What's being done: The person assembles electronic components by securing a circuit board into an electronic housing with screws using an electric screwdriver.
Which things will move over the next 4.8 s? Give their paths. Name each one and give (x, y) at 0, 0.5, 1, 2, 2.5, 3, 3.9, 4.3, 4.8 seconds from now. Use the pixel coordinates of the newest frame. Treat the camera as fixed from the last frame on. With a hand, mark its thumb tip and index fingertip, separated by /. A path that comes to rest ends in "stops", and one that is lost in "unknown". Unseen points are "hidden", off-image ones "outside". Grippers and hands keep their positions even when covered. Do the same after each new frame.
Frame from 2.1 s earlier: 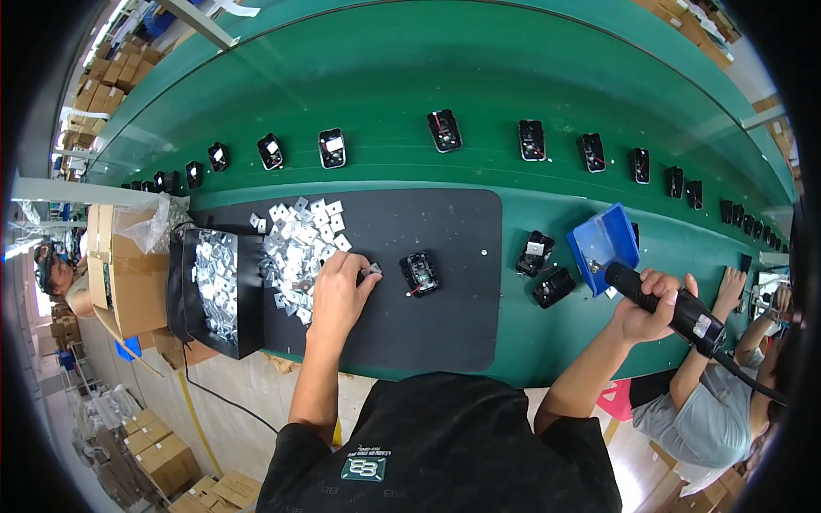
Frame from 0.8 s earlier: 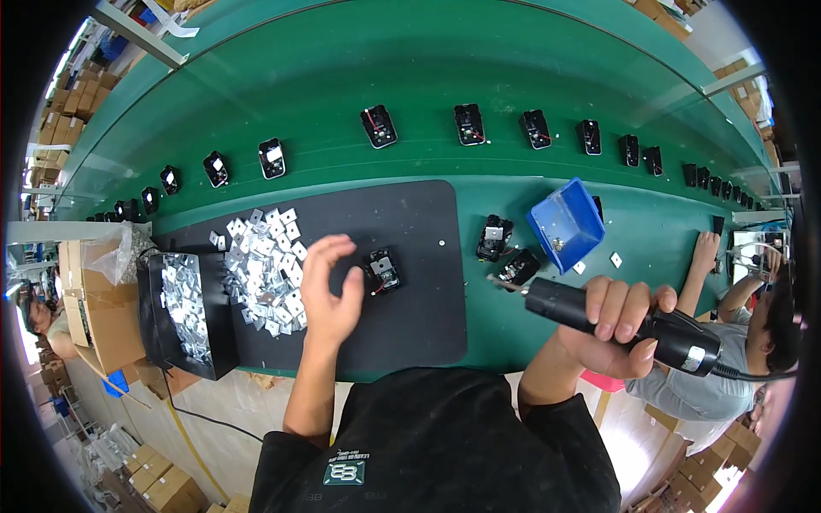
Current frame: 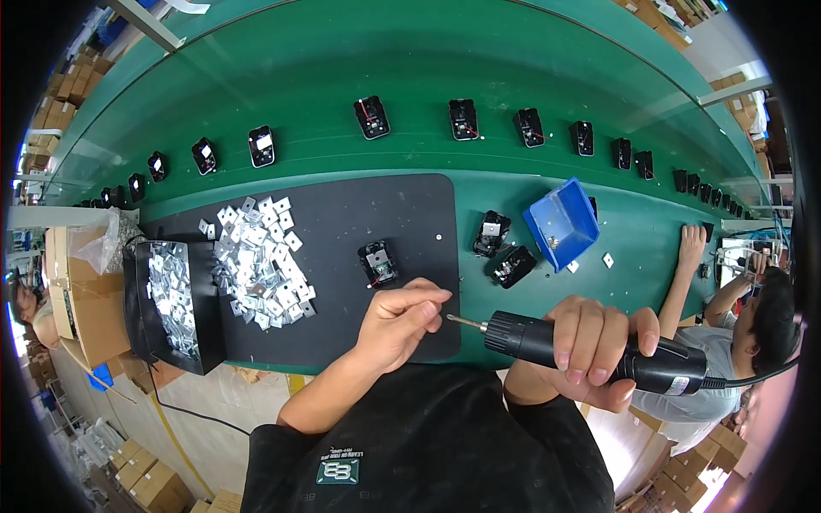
black electric screwdriver: (594, 350) (583, 351) (577, 354) (492, 277) (485, 275) (537, 281) (626, 243) (631, 249) (646, 269)
black electronic housing: (377, 262) (377, 262) (377, 262) (395, 276) (396, 276) (396, 256) (395, 143) stops
black electronic housing: (371, 117) (371, 117) (371, 117) (371, 117) (371, 117) (371, 117) (376, 186) (361, 263) (373, 263)
small square metal plate: (377, 258) (377, 258) (377, 258) (396, 267) (398, 264) (395, 251) (395, 138) stops
left hand: (432, 311)/(445, 294) (420, 319)/(432, 303) (422, 333)/(433, 299) (402, 301)/(393, 243) (403, 299)/(398, 244) (398, 281)/(397, 224) (365, 217)/(358, 156) (371, 291)/(342, 260) (379, 293)/(368, 275)
right hand: (622, 396)/(647, 344) (620, 399)/(637, 345) (599, 407)/(619, 356) (451, 289)/(469, 252) (432, 286)/(452, 261) (530, 313)/(551, 242) (611, 222)/(641, 210) (620, 227)/(650, 217) (642, 251)/(672, 233)

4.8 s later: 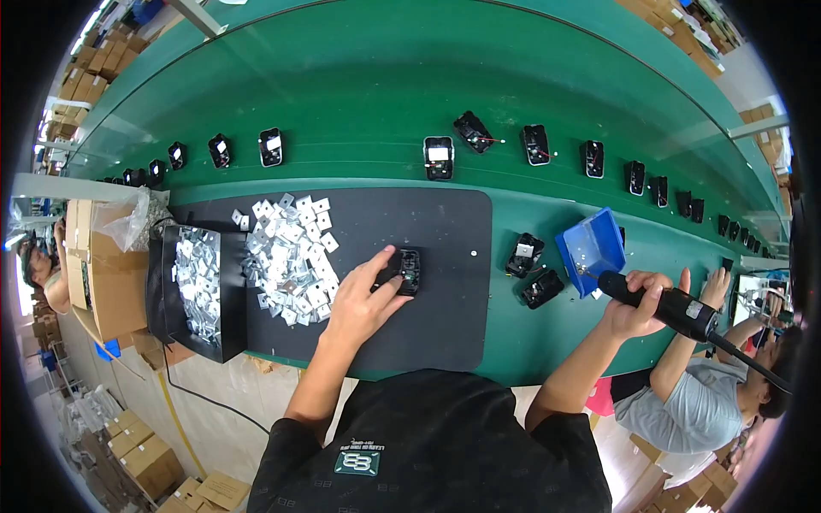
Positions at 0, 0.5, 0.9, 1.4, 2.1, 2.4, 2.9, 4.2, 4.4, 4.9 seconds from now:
black electric screwdriver: (659, 303) (662, 308) (657, 308) (658, 314) (663, 316) (668, 322) (654, 334) (634, 347) stops
black electronic housing: (403, 271) (414, 271) (414, 271) (414, 271) (420, 272) (424, 272) (459, 282) stops
small square metal plate: hidden hidden hidden (383, 271) (428, 261) (431, 264) (456, 279) stops
left hand: (405, 299)/(396, 281) (351, 264)/(352, 246) (326, 250)/(328, 237) (367, 276)/(363, 269) (414, 266)/(413, 252) (412, 271)/(419, 248) (486, 318)/(490, 295) (498, 321)/(494, 311) (504, 325)/(498, 314) (507, 325)/(502, 316)
right hand: (658, 285)/(688, 270) (662, 290)/(690, 275) (658, 293)/(686, 275) (658, 299)/(685, 280) (663, 305)/(692, 283) (670, 311)/(698, 289) (668, 352)/(697, 288) (642, 371)/(675, 300) (637, 371)/(671, 301) (638, 378)/(674, 307)

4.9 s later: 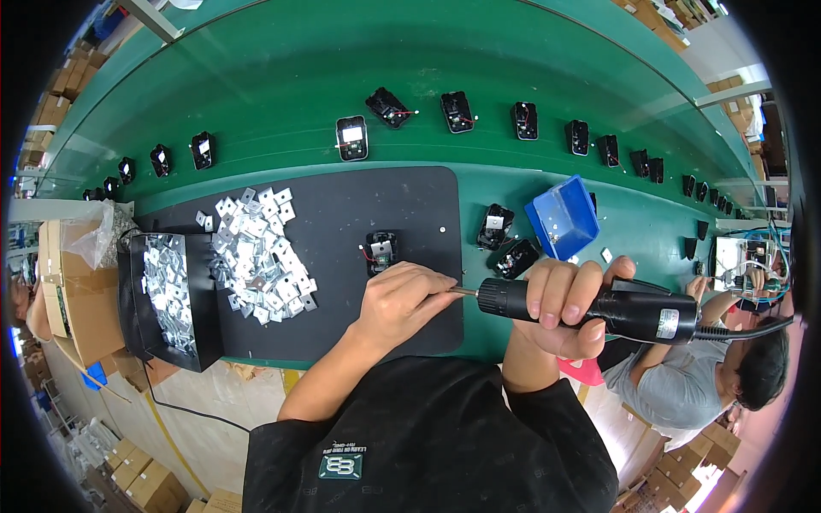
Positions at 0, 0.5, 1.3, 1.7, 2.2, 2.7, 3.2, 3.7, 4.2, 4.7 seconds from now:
black electric screwdriver: (589, 307) (581, 281) (535, 271) (534, 269) (535, 270) (603, 275) (648, 290) (664, 328) (660, 312) (640, 239)
black electronic housing: (381, 251) (381, 251) (430, 274) (434, 274) (440, 271) (422, 245) (292, 134) (281, 130) stops
black electronic housing: (387, 108) (387, 108) (387, 108) (387, 108) (387, 108) (387, 108) (387, 108) (438, 203) (419, 244) (419, 244)
small square metal plate: (380, 249) (380, 249) (431, 268) (434, 268) (438, 267) (421, 237) (291, 130) (281, 126) stops
left hand: (454, 297)/(446, 287) (456, 304)/(447, 262) (435, 296)/(431, 243) (438, 297)/(434, 243) (442, 295)/(436, 242) (413, 264)/(407, 210) (306, 150)/(269, 108) (422, 225)/(437, 171) (297, 197)/(294, 181) (289, 206)/(280, 192)
right hand: (597, 336)/(629, 254) (583, 297)/(606, 223) (481, 268)/(523, 226) (481, 262)/(520, 220) (478, 269)/(507, 246) (600, 294)/(623, 218) (651, 290)/(672, 256) (675, 335)/(697, 297) (670, 312)/(690, 280) (629, 220)/(650, 211)

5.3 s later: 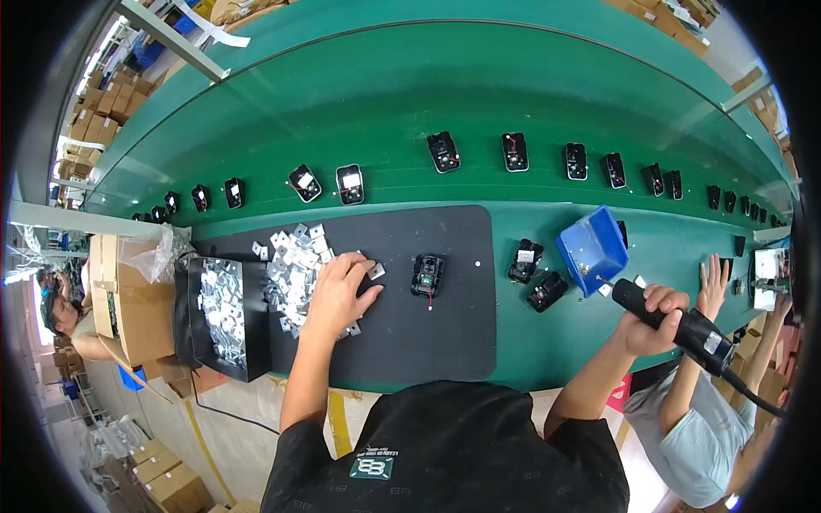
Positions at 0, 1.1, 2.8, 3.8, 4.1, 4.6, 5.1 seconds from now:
black electric screwdriver: (675, 323) (670, 345) (625, 366) (549, 285) (542, 278) (533, 280) (570, 287)
black electronic housing: (427, 274) (431, 271) (441, 276) (448, 286) (451, 286) (453, 287) (450, 274)
small square metal plate: hidden (430, 262) (440, 272) (449, 279) (452, 278) (453, 278) (451, 269)
small square metal plate: (376, 271) (362, 259) stops
left hand: (372, 282)/(371, 268) (426, 276)/(422, 266) (501, 346)/(487, 333) (455, 307)/(444, 258) (457, 307)/(450, 258) (456, 308)/(453, 258) (451, 293)/(447, 244)
right hand: (674, 316)/(703, 292) (669, 348)/(702, 313) (629, 399)/(668, 330) (500, 284)/(533, 244) (495, 279)/(526, 238) (479, 277)/(505, 256) (530, 299)/(569, 233)

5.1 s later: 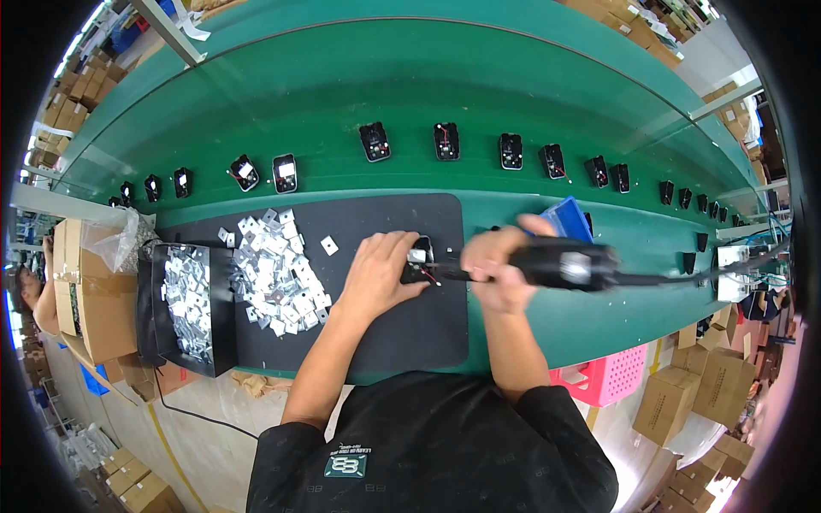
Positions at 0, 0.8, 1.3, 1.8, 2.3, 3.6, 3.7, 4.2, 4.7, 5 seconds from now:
black electric screwdriver: (539, 264) (640, 278) (610, 239) (665, 295) (666, 289) (644, 332) (632, 339) (622, 356) (609, 377) (592, 408)
black electronic housing: (416, 260) (308, 160) stops
black electronic housing: (375, 141) (396, 200) (420, 285) stops
small square metal plate: (417, 255) (308, 156) stops
small square metal plate: (328, 245) (328, 245) (328, 245) (328, 245) (336, 248) (419, 279) stops
left hand: (417, 278)/(414, 230) (391, 226)/(391, 174) (381, 305)/(374, 253) (324, 258)/(324, 242) (340, 254)/(331, 245) (458, 331)/(456, 305) (483, 344)/(480, 314) (467, 343)/(482, 329) (447, 354)/(467, 346) (446, 343)/(462, 329)
right hand: (502, 276)/(536, 216) (628, 261)/(649, 249) (585, 231)/(608, 212) (666, 279)/(685, 265) (668, 273)/(686, 261) (657, 356)/(678, 298) (647, 367)/(671, 305) (644, 385)/(666, 325) (630, 413)/(667, 351) (590, 447)/(628, 423)

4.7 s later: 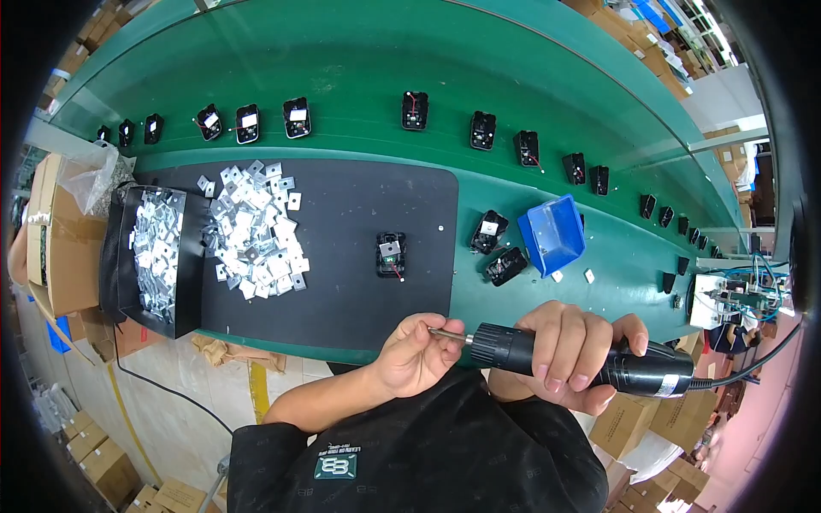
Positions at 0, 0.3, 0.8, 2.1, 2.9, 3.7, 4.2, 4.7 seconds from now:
black electric screwdriver: (582, 362) (564, 392) (527, 412) (569, 385) (556, 350) (533, 313) (497, 272) (491, 270)
black electronic housing: (391, 255) (391, 255) (391, 255) (391, 255) (391, 255) (391, 255) (398, 270) (396, 271)
small square metal plate: (390, 249) (390, 249) (390, 249) (390, 249) (390, 249) (390, 249) (399, 263) (398, 263)
left hand: (411, 326)/(432, 318) (410, 315)/(428, 301) (411, 313)/(430, 301) (414, 334)/(443, 336) (394, 333)/(419, 318) (389, 286)/(375, 226) (406, 298)/(397, 243) (405, 297)/(399, 243)
right hand: (603, 401)/(645, 340) (560, 435)/(602, 410) (514, 455)/(551, 457) (574, 434)/(613, 418) (586, 391)/(620, 323) (517, 335)/(567, 268) (445, 268)/(484, 228) (439, 265)/(478, 226)

